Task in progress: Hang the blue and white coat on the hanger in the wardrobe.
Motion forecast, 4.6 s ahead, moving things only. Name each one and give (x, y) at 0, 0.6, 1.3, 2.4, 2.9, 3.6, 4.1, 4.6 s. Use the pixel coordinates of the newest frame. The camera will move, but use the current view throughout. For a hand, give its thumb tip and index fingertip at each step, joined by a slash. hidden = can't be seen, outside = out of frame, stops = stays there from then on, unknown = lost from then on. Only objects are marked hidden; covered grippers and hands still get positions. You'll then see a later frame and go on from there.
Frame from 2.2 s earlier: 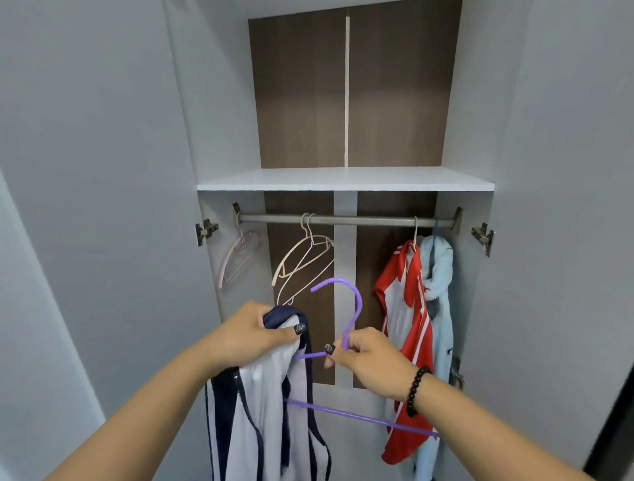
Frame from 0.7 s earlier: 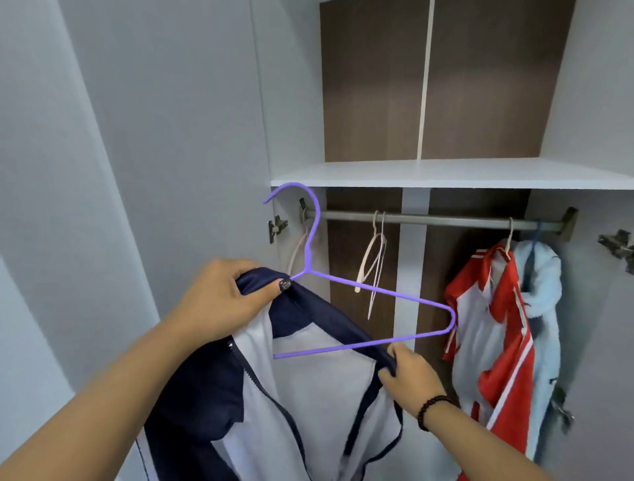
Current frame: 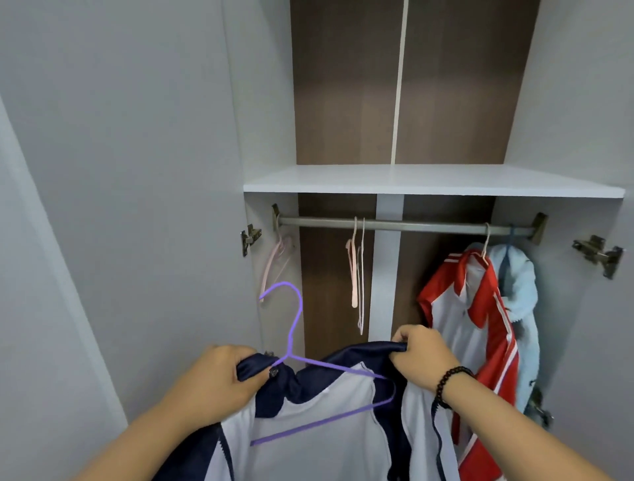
navy and white zip jacket: (312, 431) (361, 407) (397, 413) (402, 428) (427, 438) (467, 396) (453, 326) (455, 318)
purple plastic hanger: (289, 361) (365, 338) (382, 350) (403, 342) (465, 349) (484, 309) (463, 250) (454, 249)
left hand: (270, 366)/(241, 376) (345, 351)/(322, 358) (355, 350)/(332, 353) (379, 354)/(354, 359) (396, 398)/(384, 381) (431, 338)/(431, 327) (441, 298)/(416, 280) (413, 291)/(412, 302)
right hand: (399, 352)/(393, 356) (376, 334)/(368, 318) (459, 294)/(477, 299) (417, 348)/(430, 364) (484, 363)/(504, 397) (484, 328)/(504, 343) (461, 250)/(473, 268) (453, 246)/(459, 256)

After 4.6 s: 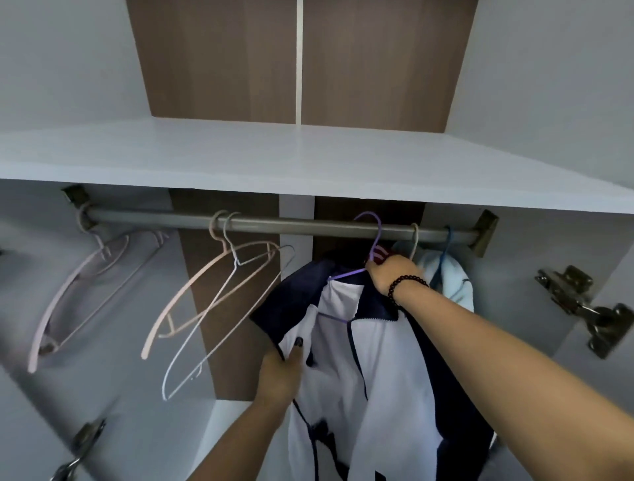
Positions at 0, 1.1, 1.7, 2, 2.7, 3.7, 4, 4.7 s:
navy and white zip jacket: (362, 377) (340, 416) outside (304, 439) (320, 399) outside outside outside
left hand: (301, 337)/(302, 351) (252, 428)/(258, 431) outside outside (220, 460)/(218, 473) outside outside unknown
right hand: (368, 258)/(378, 270) (381, 333)/(378, 327) (331, 405)/(333, 405) (320, 375)/(333, 381) (352, 362)/(353, 366) outside outside unknown

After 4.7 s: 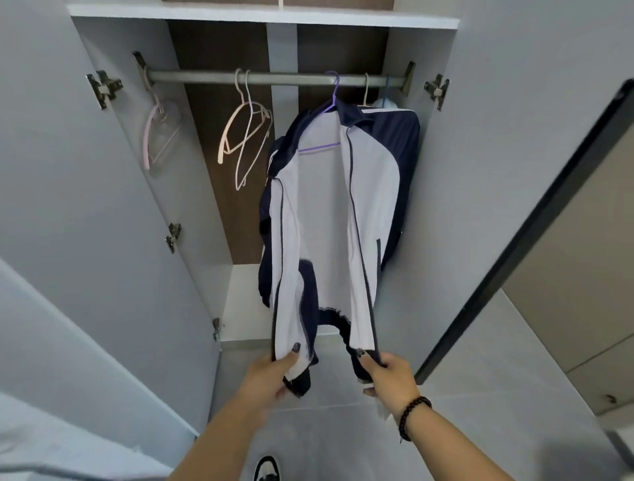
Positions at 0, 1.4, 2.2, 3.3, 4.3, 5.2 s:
navy and white zip jacket: (332, 228) (351, 221) (338, 222) (323, 223) (300, 200) (285, 200)
left hand: (301, 350)/(298, 360) (344, 336)/(345, 315) (329, 332)/(323, 313) (313, 349)/(312, 331) (264, 305)/(266, 291) (229, 304)/(223, 296)
right hand: (359, 356)/(357, 365) (363, 369)/(372, 358) (339, 371)/(336, 339) (320, 370)/(316, 353) (285, 292)/(285, 287) (302, 223)/(300, 217)

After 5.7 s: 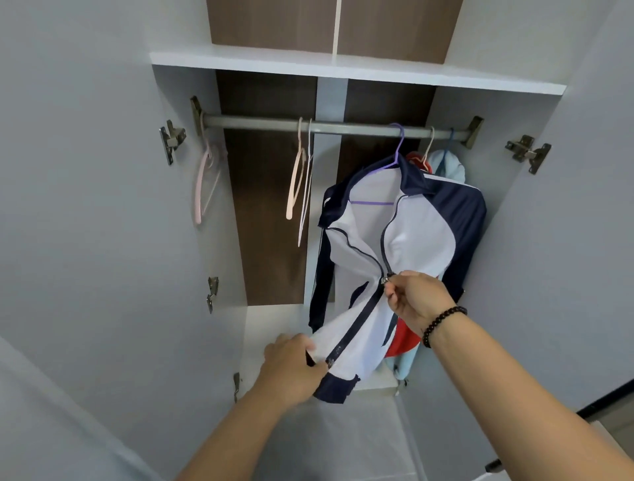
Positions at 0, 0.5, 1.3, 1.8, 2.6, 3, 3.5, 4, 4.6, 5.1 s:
navy and white zip jacket: (381, 268) (391, 247) (393, 230) (399, 231) (395, 223) (386, 226) (379, 235) (383, 234) (386, 230) (382, 224)
left hand: (326, 355)/(317, 345) (378, 283)/(374, 286) (370, 247)/(367, 244) (376, 251)/(376, 245) (371, 224)/(367, 220) (360, 231)/(352, 229) (345, 259)/(344, 249) (355, 262)/(347, 252) (358, 257)/(346, 249) (354, 245)/(343, 239)
right hand: (388, 285)/(392, 277) (388, 260)/(397, 254) (381, 218)/(389, 211) (385, 226)/(391, 219) (372, 211)/(376, 204) (365, 217)/(369, 210) (357, 259)/(352, 254) (362, 253)/(349, 242) (367, 226)/(360, 217) (370, 195)/(369, 187)

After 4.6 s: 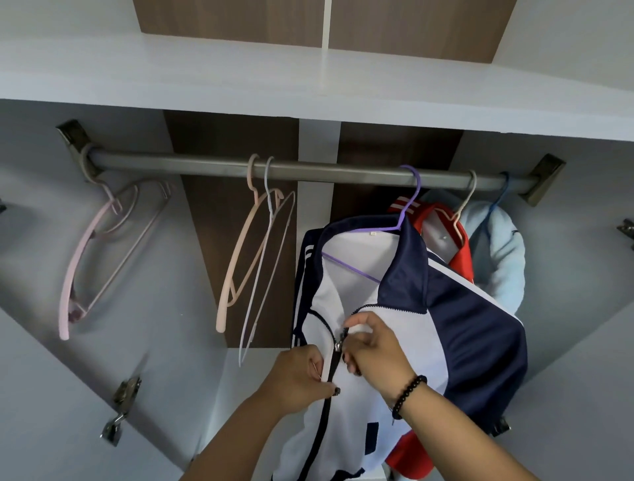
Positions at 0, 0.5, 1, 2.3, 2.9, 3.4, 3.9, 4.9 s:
navy and white zip jacket: (386, 352) (384, 351) (389, 350) (367, 345) (365, 323) (403, 339) (405, 348) (395, 354)
purple plastic hanger: (397, 228) (397, 228) (397, 228) (397, 228) (389, 218) (448, 223) (452, 228) (452, 228)
left hand: (338, 389)/(319, 375) (334, 364)/(316, 356) (335, 304)/(340, 305) (418, 277)/(404, 281) (371, 269)/(378, 262) (367, 274)/(375, 275) (384, 314)/(394, 314) outside
right hand: (354, 346)/(344, 331) (362, 293)/(360, 284) (362, 334)/(364, 323) (415, 327)/(416, 340) (377, 287)/(383, 284) (448, 283)/(452, 293) (440, 320)/(445, 287) outside

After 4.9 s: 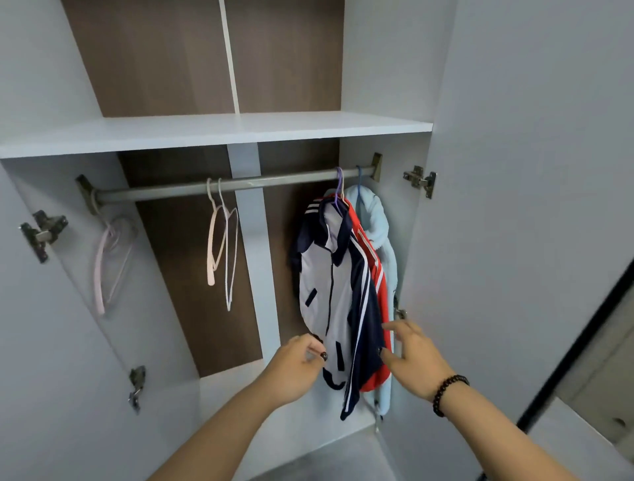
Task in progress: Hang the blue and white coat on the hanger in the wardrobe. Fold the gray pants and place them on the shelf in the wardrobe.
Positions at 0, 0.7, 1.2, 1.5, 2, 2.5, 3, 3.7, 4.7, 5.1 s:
left hand: (321, 352)/(328, 351) (507, 465)/(526, 468) outside outside outside outside outside unknown
right hand: (381, 346)/(380, 320) outside/(599, 469) outside outside outside outside unknown

